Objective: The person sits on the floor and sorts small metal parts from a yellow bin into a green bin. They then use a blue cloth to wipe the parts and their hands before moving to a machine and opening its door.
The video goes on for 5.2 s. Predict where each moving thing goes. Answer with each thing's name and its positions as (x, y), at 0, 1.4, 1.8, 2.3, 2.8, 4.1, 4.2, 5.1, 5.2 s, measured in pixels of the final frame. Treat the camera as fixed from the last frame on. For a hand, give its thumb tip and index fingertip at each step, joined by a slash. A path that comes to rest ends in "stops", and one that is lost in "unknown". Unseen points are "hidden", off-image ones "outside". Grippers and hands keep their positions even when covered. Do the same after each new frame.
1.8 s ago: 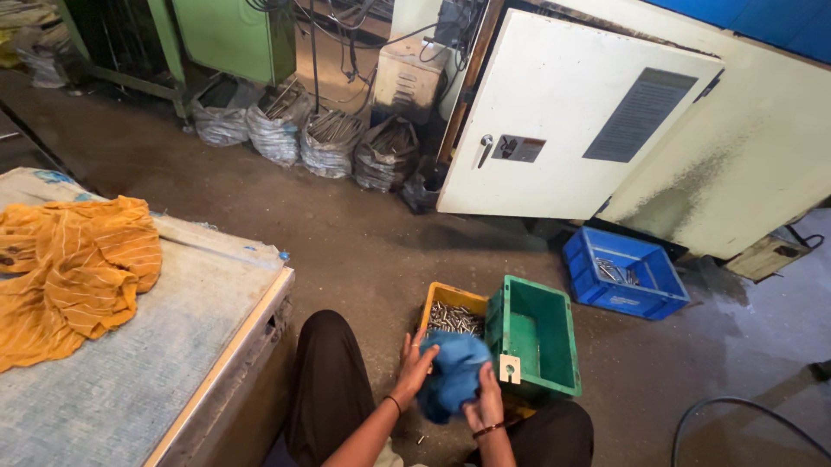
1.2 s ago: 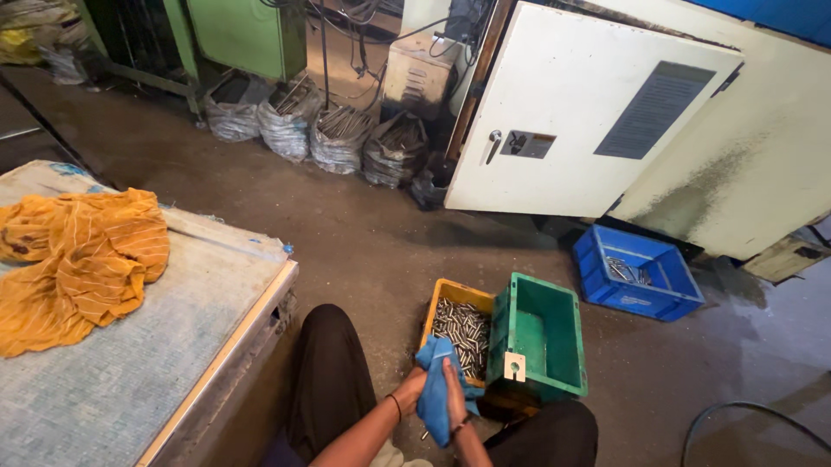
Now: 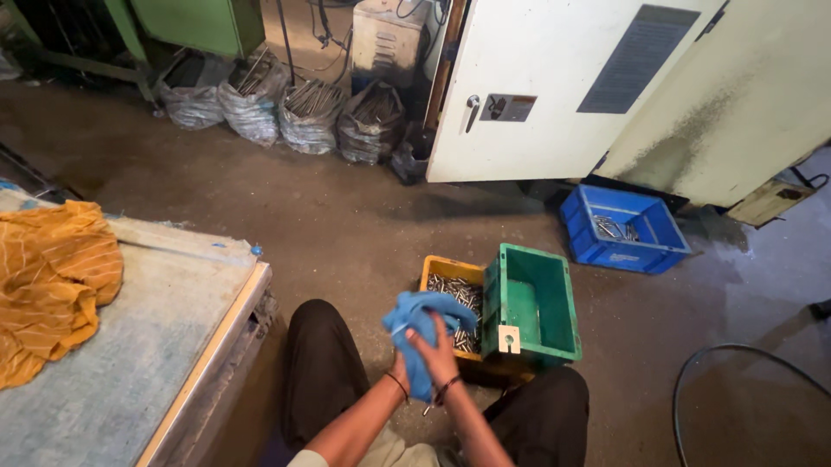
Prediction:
blue cloth: (422, 331) (452, 305) (444, 329) (432, 319) (420, 307) (438, 296) (454, 287) (440, 296) (450, 288)
left hand: (414, 313)/(439, 310) (440, 332)/(443, 306) (451, 305)/(452, 301) (429, 293)/(434, 305) (405, 280)/(424, 288) (457, 304)/(473, 288) (465, 314)/(478, 307) (453, 346)/(442, 337) (453, 338)/(446, 329)
right hand: (411, 335)/(428, 314) (464, 294)/(459, 291) (460, 300)/(435, 302) (441, 309)/(428, 310) (419, 316)/(425, 308) (467, 293)/(450, 286) (476, 288)/(465, 284) (449, 298)/(453, 294) (460, 289)/(461, 285)

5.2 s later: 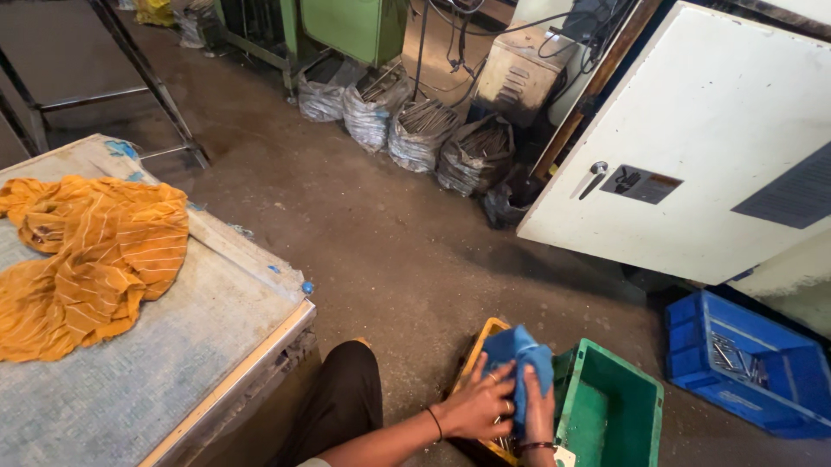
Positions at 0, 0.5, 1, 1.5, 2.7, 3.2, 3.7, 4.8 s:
blue cloth: (519, 366) (501, 393) (496, 383) (495, 370) (541, 394) (538, 397) (538, 397) (544, 359)
left hand: (507, 430)/(501, 413) (512, 382)/(513, 373) (488, 355)/(500, 365) (474, 335)/(490, 329) (532, 418)/(538, 393) (534, 419)/(539, 395) (534, 417)/(537, 383) (545, 353)/(533, 333)
right hand: (532, 371)/(533, 364) (527, 376)/(499, 366) (494, 383)/(482, 374) (484, 383)/(479, 373) (527, 377)/(522, 368) (526, 375)/(519, 367) (526, 376)/(515, 370) (535, 343)/(527, 337)

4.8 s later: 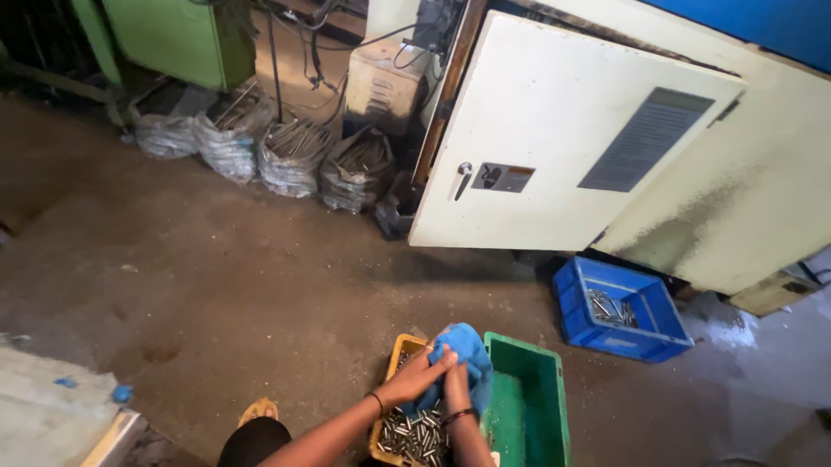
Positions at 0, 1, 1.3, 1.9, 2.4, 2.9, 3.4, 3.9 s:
blue cloth: (460, 363) (435, 369) (423, 355) (393, 346) (453, 339) (428, 347) (444, 357) (426, 365)
left hand: (455, 359)/(444, 341) (417, 352)/(434, 359) (405, 339)/(431, 343) (404, 322)/(384, 296) (418, 329)/(446, 317) (427, 376)/(431, 346) (426, 381)/(429, 364) (429, 346)/(429, 338)
right hand: (449, 349)/(442, 344) (447, 361)/(428, 360) (425, 365)/(422, 353) (395, 372)/(408, 345) (447, 337)/(451, 323) (407, 371)/(419, 347) (461, 344)/(449, 342) (435, 362)/(454, 333)

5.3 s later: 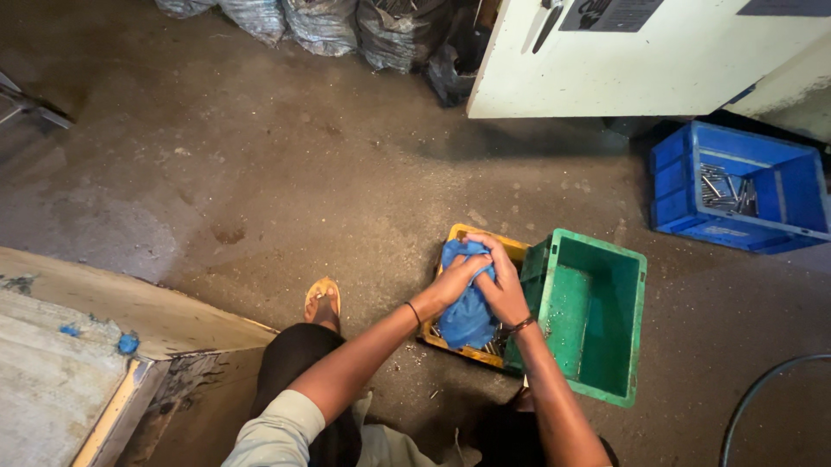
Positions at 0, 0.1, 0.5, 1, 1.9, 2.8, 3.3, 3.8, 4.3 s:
blue cloth: (466, 296) (468, 295) (466, 297) (467, 299) (466, 297) (448, 283) (441, 287) stops
left hand: (484, 257)/(494, 260) (482, 258)/(492, 264) (478, 257)/(485, 269) (475, 256)/(479, 271) (471, 256)/(475, 269) (499, 276)/(472, 234) stops

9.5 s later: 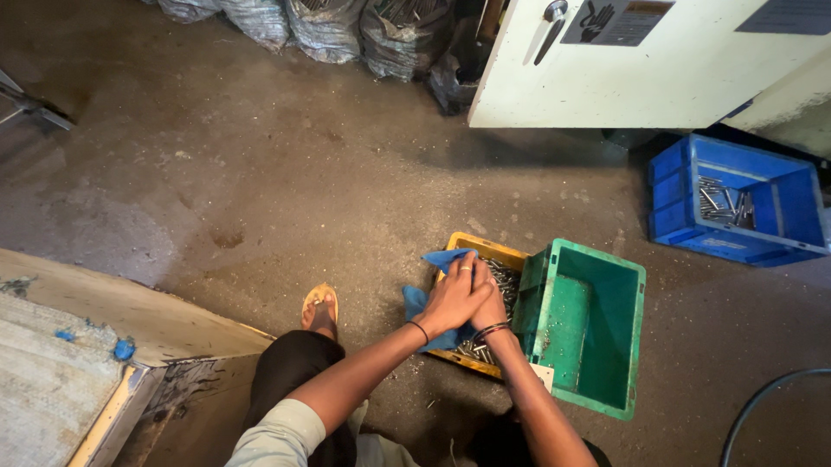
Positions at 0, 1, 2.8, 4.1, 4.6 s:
blue cloth: (439, 297) (498, 270) (5, 434) stops
left hand: (490, 284)/(467, 251) (495, 261)/(466, 224) (446, 218)/(446, 194) (485, 261)/(487, 248) (482, 262)/(485, 249)
right hand: (463, 279)/(471, 260) (540, 246)/(518, 239) (479, 252)/(473, 238) (493, 259)/(478, 253) (492, 260)/(479, 253)

